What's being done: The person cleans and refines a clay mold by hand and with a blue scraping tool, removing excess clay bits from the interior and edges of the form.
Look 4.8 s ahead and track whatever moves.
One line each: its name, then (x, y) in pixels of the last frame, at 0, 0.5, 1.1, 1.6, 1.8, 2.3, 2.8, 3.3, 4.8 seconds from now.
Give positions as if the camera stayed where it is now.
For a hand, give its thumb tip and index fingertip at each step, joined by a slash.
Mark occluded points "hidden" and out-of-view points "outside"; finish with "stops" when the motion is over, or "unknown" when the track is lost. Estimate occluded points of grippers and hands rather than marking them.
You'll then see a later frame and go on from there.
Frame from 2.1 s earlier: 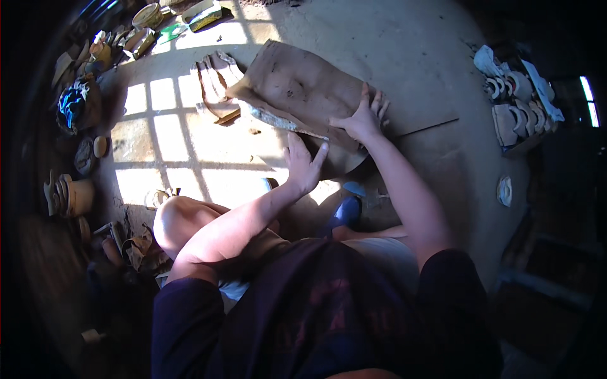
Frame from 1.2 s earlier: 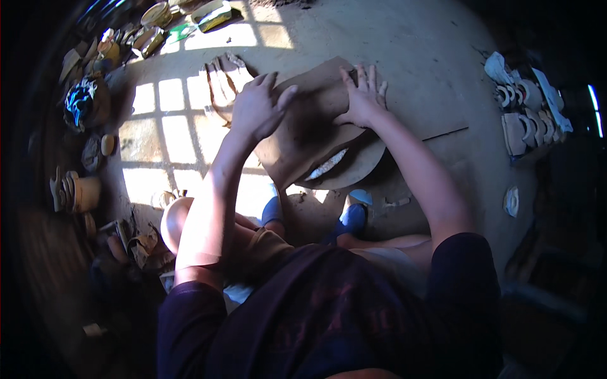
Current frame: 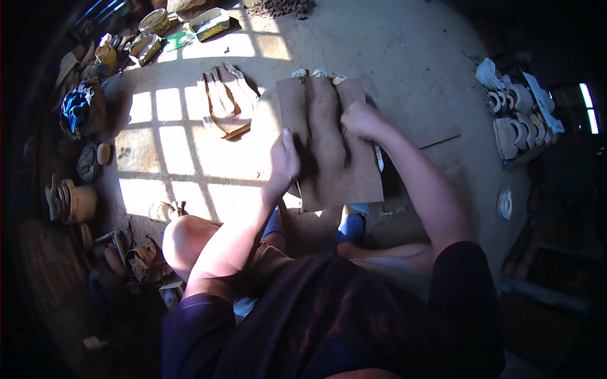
left hand: (286, 129)/(294, 140) (294, 133)/(298, 141) (289, 125)/(291, 134) (292, 120)/(289, 132) (296, 115)/(294, 124) (290, 115)/(290, 123) (291, 119)/(290, 127) (290, 123)/(289, 131) (306, 150)/(305, 159)
right hand: (346, 117)/(346, 113) (351, 135)/(345, 124) (367, 148)/(359, 122) (382, 128)/(355, 107) (376, 116)/(355, 89) (385, 146)/(354, 126) (377, 172)/(355, 142) (381, 184)/(356, 154) (332, 146)/(345, 120)

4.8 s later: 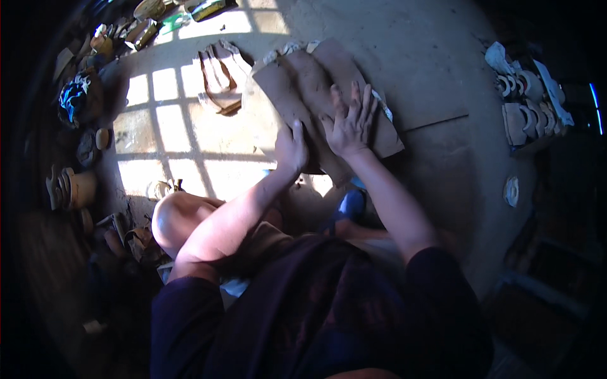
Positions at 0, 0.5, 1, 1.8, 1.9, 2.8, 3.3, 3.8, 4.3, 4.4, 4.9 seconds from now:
brown clay slab on plaster mold: (325, 106) (321, 102) (334, 97) (333, 94) (326, 95) (325, 94) (327, 94) (332, 92) (326, 90) stops
left hand: (297, 121)/(296, 131) (263, 105)/(262, 111) (269, 82)/(258, 79) (269, 84)/(258, 87) (271, 86)/(255, 84) (290, 135)/(281, 123) (309, 147)/(294, 137) (313, 144)/(297, 143) (305, 150)/(302, 148) (309, 150)/(301, 145) (308, 145)/(298, 145)
right hand: (323, 115)/(335, 87) (324, 81)/(339, 50) (305, 92)/(285, 72) (290, 81)/(271, 56) (296, 86)/(280, 65) (323, 148)/(323, 137) (341, 149)/(339, 141) (342, 158)/(333, 139) (339, 174)/(331, 143) (338, 173)/(328, 138) (346, 132)/(345, 133)

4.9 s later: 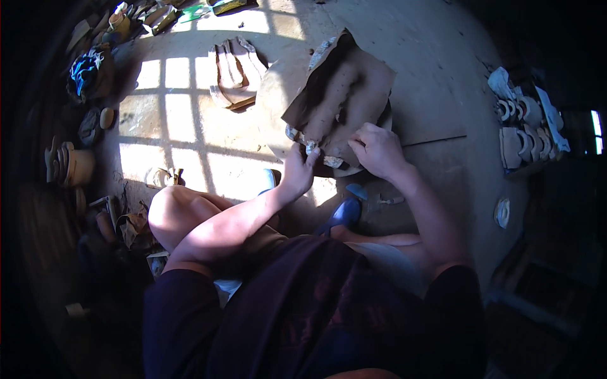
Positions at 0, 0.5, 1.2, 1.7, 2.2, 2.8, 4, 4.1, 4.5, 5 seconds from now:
brown clay slab on plaster mold: (341, 97) (340, 102) (336, 112) stops
left hand: (317, 149)/(307, 148) (286, 130)/(274, 126) (304, 127)/(281, 116) (308, 130)/(291, 113) (301, 119)/(289, 98) (299, 115)/(291, 94) (299, 116)/(291, 95) (296, 118)/(285, 95) (296, 116)/(288, 94) (294, 123)/(292, 109)
right hand: (356, 140)/(355, 141) (305, 110)/(286, 107) (324, 93)/(319, 89) (334, 125)/(329, 114) (356, 100)/(331, 81) (353, 141)/(334, 111) (330, 170)/(326, 131) (338, 188)/(328, 149) (352, 198)/(344, 159) (342, 200)/(347, 154)

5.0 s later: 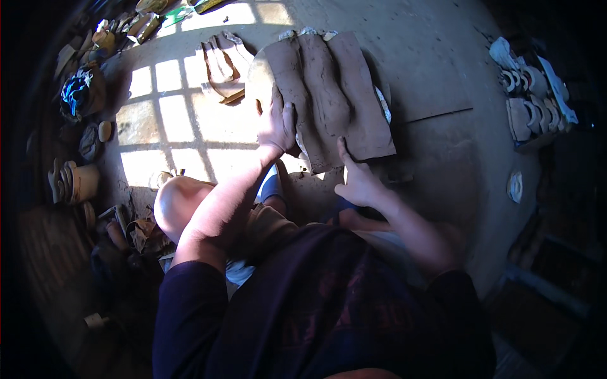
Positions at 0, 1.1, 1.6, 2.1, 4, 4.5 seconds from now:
round turntable: (318, 104) (317, 94) (317, 93) (316, 92) (319, 94) (322, 94)
left hand: (288, 110)/(284, 95) (316, 132)/(308, 110) (306, 120)/(296, 103) (302, 114)/(279, 96) (296, 111)/(278, 90) (298, 106)/(278, 85)
right hand: (345, 184)/(346, 136) (297, 115)/(315, 91) (281, 84)/(300, 67) (280, 59)/(287, 48) (305, 57)/(297, 46) (325, 72)/(313, 49)

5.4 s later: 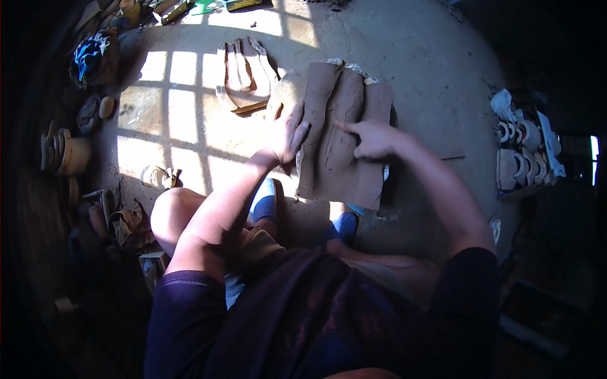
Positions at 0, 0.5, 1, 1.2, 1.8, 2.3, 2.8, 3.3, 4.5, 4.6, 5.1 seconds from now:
brown clay slab on plaster mold: (342, 131) (344, 133) (345, 135) (342, 134) (342, 135) (341, 133) (346, 133) (350, 125) (356, 120) stops
left hand: (304, 125)/(301, 100) (305, 125)/(303, 101) (305, 124)/(303, 100) (303, 126)/(301, 101) (304, 128)/(304, 102) (307, 134)/(299, 110) (316, 144)/(302, 119) (272, 86)/(274, 81) (286, 123)/(296, 122) (288, 131)/(294, 131) (308, 128)/(291, 125)
right hand: (359, 153)/(334, 121) (361, 177)/(335, 146) (349, 136)/(335, 100) (360, 171)/(333, 134) (340, 183)/(328, 163) (335, 132)/(342, 131) (350, 136)/(354, 132) (358, 161)/(374, 160) (335, 122)/(340, 104) (328, 124)/(334, 104) (339, 144)/(334, 141)

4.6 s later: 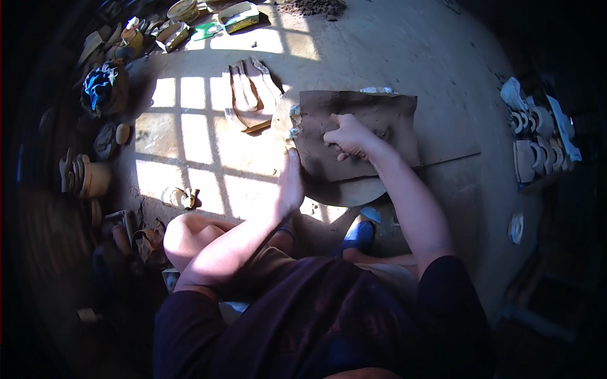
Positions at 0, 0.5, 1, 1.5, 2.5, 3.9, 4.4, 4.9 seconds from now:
brown clay slab on plaster mold: (355, 133) (357, 132) (358, 129) (349, 126) (358, 135) (366, 157) (341, 148) (339, 145)
round turntable: (340, 145) (342, 144) (339, 142) (332, 145) (347, 147) (357, 164) (349, 141) (356, 140)
blue scraping tool: (371, 214) (371, 214) (371, 214) (371, 214) (371, 214) (371, 214) (371, 214) (421, 248)
left hand: (290, 150)/(299, 148) (312, 145)/(296, 143) (326, 163)/(303, 148) (335, 181)/(320, 154) (316, 154)/(305, 119) (352, 129)/(321, 99) (308, 145)/(303, 147) (317, 149)/(285, 134)
right hand: (329, 139)/(335, 117) (338, 159)/(335, 156) (357, 122)/(354, 128) (331, 95)/(331, 92) (399, 234)/(398, 227) (431, 228)/(436, 216) (362, 211)/(361, 207) (376, 206)/(376, 204)

